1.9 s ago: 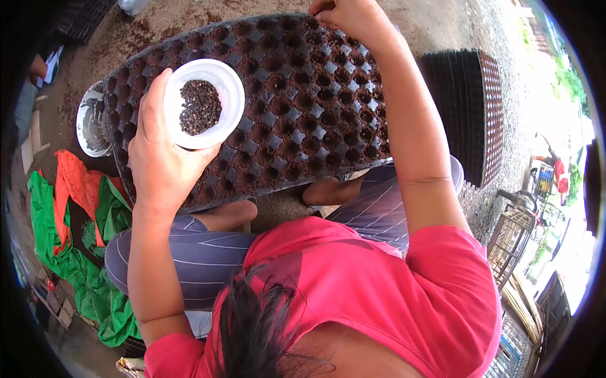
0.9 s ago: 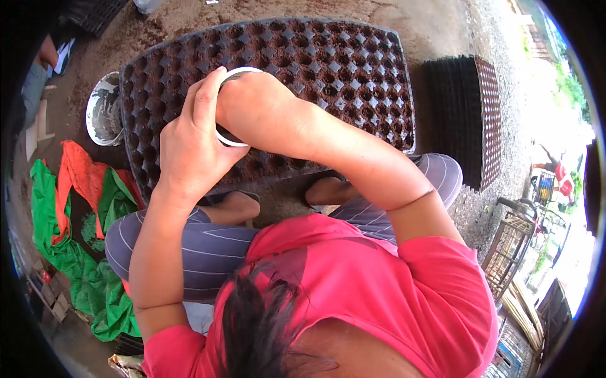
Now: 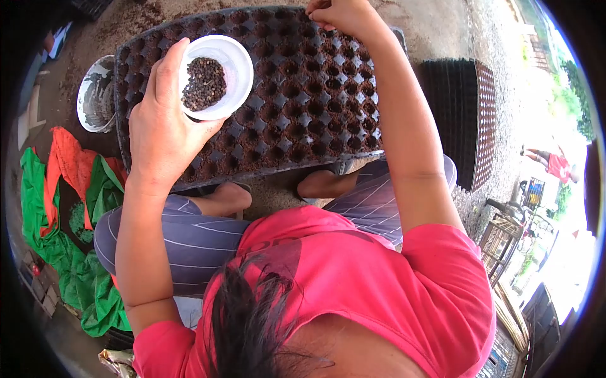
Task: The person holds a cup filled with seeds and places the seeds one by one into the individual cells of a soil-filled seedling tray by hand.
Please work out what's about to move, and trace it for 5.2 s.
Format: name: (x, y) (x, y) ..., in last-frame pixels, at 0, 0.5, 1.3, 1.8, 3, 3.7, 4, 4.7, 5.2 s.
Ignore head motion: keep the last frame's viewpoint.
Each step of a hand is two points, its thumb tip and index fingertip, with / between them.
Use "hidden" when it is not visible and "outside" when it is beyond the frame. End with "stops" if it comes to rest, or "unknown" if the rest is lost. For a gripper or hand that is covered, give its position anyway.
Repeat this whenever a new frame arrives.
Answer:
white plastic cup of seeds: (213, 77) (216, 80) (216, 79) (219, 79) (229, 80) (225, 80) (221, 75) (259, 110) (236, 91)
left hand: (215, 108)/(187, 36) (218, 109)/(189, 38) (218, 110)/(189, 38) (221, 110)/(195, 38) (230, 110)/(203, 37) (223, 110)/(197, 39) (222, 106)/(192, 36) (264, 127)/(253, 58) (239, 116)/(217, 49)
right hand: (316, 14)/(312, 13) (314, 28)/(309, 25) (314, 13)/(306, 14) (313, 42)/(307, 35) (305, 46)/(299, 38) (322, 59)/(315, 51) (316, 28)/(311, 22) (270, 96)/(262, 86) (318, 79)/(312, 71)

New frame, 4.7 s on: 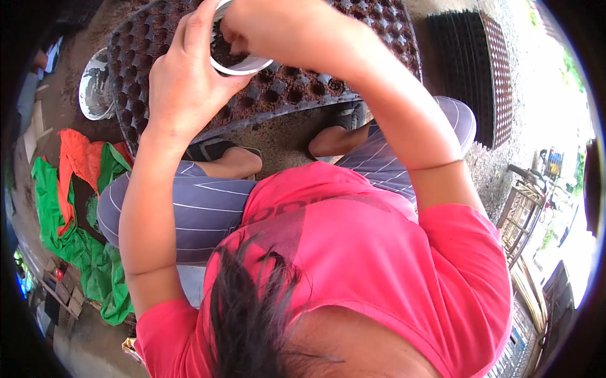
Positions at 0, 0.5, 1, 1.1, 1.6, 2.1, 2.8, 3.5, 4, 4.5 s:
white plastic cup of seeds: (237, 43) (212, 30) (246, 51) (241, 51) (245, 38) (234, 39) (245, 54) (258, 71) (239, 82) (220, 56)
left hand: (248, 62)/outside (221, 56)/outside (260, 67)/outside (255, 69)/outside (247, 68)/(222, 0) (238, 65)/(210, 1) unknown
right hand: (250, 32)/(242, 26) (303, 16)/(296, 10) (249, 51)/(243, 43) (240, 53)/(234, 47) (287, 30)/(278, 22) (299, 44)/(295, 39) (323, 78)/(315, 69) (259, 44)/(259, 36) (228, 66)/(215, 62) (300, 92)/(290, 83)

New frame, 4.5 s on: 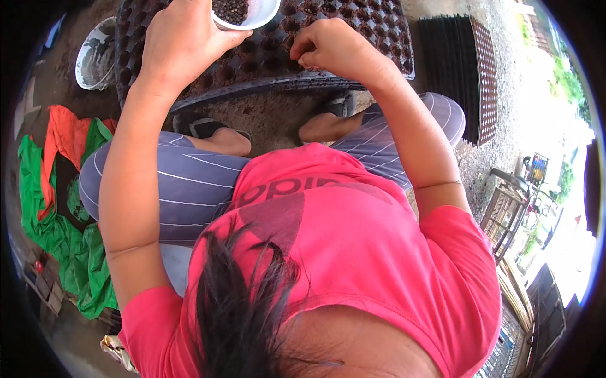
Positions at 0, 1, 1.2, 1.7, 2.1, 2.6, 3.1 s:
white plastic cup of seeds: (242, 9) (231, 2) (232, 3) (251, 18) outside outside outside
left hand: (236, 26)/outside (226, 20)/outside (225, 20)/outside (256, 22)/outside (232, 15)/outside (232, 16)/outside (232, 11)/outside
right hand: (304, 60)/(295, 52) (299, 32)/(290, 26) (302, 33)/(293, 29) (243, 2)/outside outside outside outside

